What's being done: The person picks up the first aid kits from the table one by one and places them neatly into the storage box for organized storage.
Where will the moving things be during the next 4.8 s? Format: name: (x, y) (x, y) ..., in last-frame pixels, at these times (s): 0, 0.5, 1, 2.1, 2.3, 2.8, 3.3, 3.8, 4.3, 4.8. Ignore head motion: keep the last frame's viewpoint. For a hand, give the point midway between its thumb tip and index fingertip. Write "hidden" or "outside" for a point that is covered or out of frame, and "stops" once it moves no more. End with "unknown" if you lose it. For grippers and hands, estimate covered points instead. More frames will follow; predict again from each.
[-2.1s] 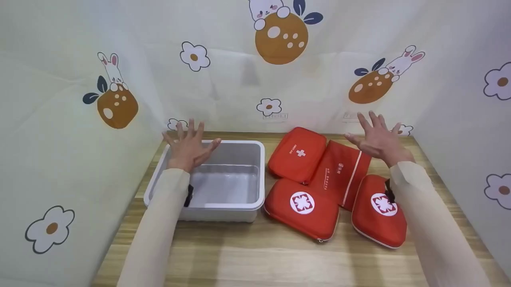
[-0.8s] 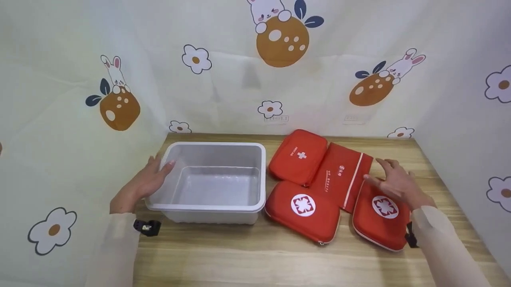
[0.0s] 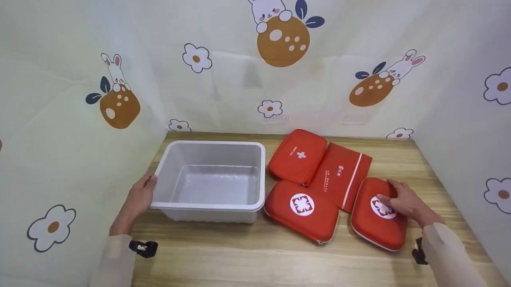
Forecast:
red hard first aid case with round white emblem: (380, 214) (379, 214) hidden (381, 203) (378, 197) (358, 187) (340, 174) (318, 159) (292, 156) (267, 152)

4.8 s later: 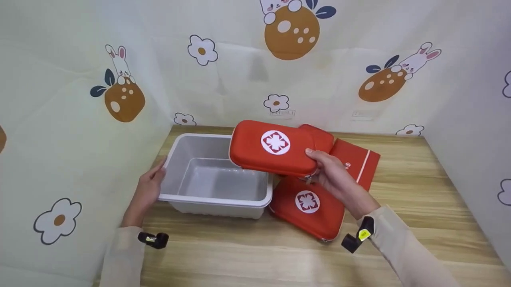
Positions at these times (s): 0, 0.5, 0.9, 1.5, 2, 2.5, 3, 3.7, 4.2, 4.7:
red hard first aid case with round white emblem: (273, 148) (255, 148) (241, 151) (227, 156) (219, 158) (214, 166) (214, 176) (214, 179) (215, 181) (218, 182)
right hand: (301, 153) (288, 147) (273, 146) (253, 149) (241, 152) (233, 160) (229, 170) (228, 183) stops

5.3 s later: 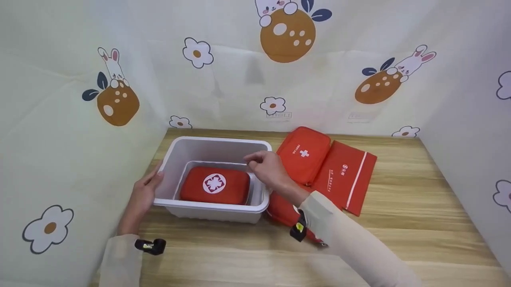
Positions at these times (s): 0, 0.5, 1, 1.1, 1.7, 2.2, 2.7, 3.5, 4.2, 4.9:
red zip pouch with white cross and FIRST AID text: (303, 154) (303, 154) (303, 154) (303, 154) (303, 154) (303, 154) (303, 153) (305, 149) (309, 148) (303, 134)
right hand: (243, 164) (273, 163) (298, 165) (301, 167) (302, 182) (303, 179) (314, 167) (326, 150) (335, 137) (337, 123)

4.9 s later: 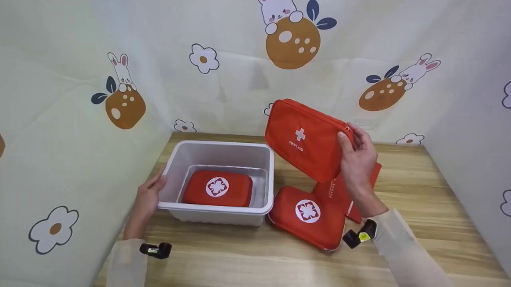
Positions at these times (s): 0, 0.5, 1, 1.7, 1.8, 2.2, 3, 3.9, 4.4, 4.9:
red zip pouch with white cross and FIRST AID text: (307, 140) (288, 142) (257, 156) (229, 166) (228, 168) (224, 174) (216, 180) (217, 184) stops
right hand: (341, 130) (328, 129) (296, 139) (267, 148) (264, 150) (256, 155) (244, 161) (242, 164) (246, 161) (255, 159)

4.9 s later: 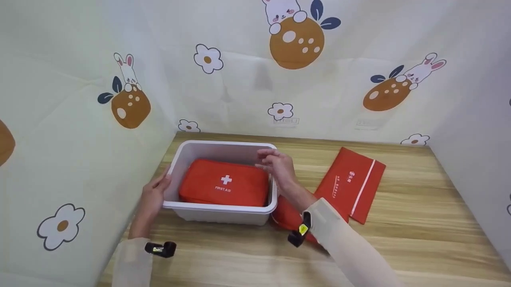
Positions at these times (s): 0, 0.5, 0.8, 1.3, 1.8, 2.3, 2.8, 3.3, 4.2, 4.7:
right hand: (258, 159) (289, 162) (306, 165) (318, 171) (325, 179) (340, 184) (358, 182) (360, 197) (359, 211) (377, 208)

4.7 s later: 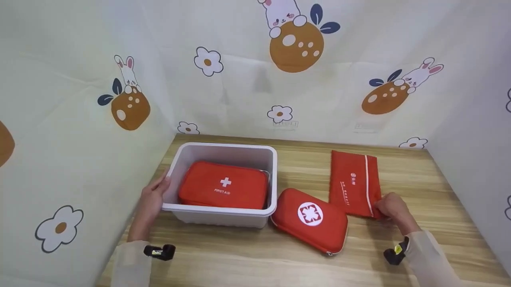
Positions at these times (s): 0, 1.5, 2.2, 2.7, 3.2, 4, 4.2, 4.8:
flat red envelope pouch with white stripe: (354, 183) (364, 178) (361, 175) (357, 172) (352, 168) (327, 161) (318, 159) (297, 158)
right hand: (376, 211) (379, 193) (381, 186) (378, 180) (374, 173) (355, 166) (348, 164) (327, 162)

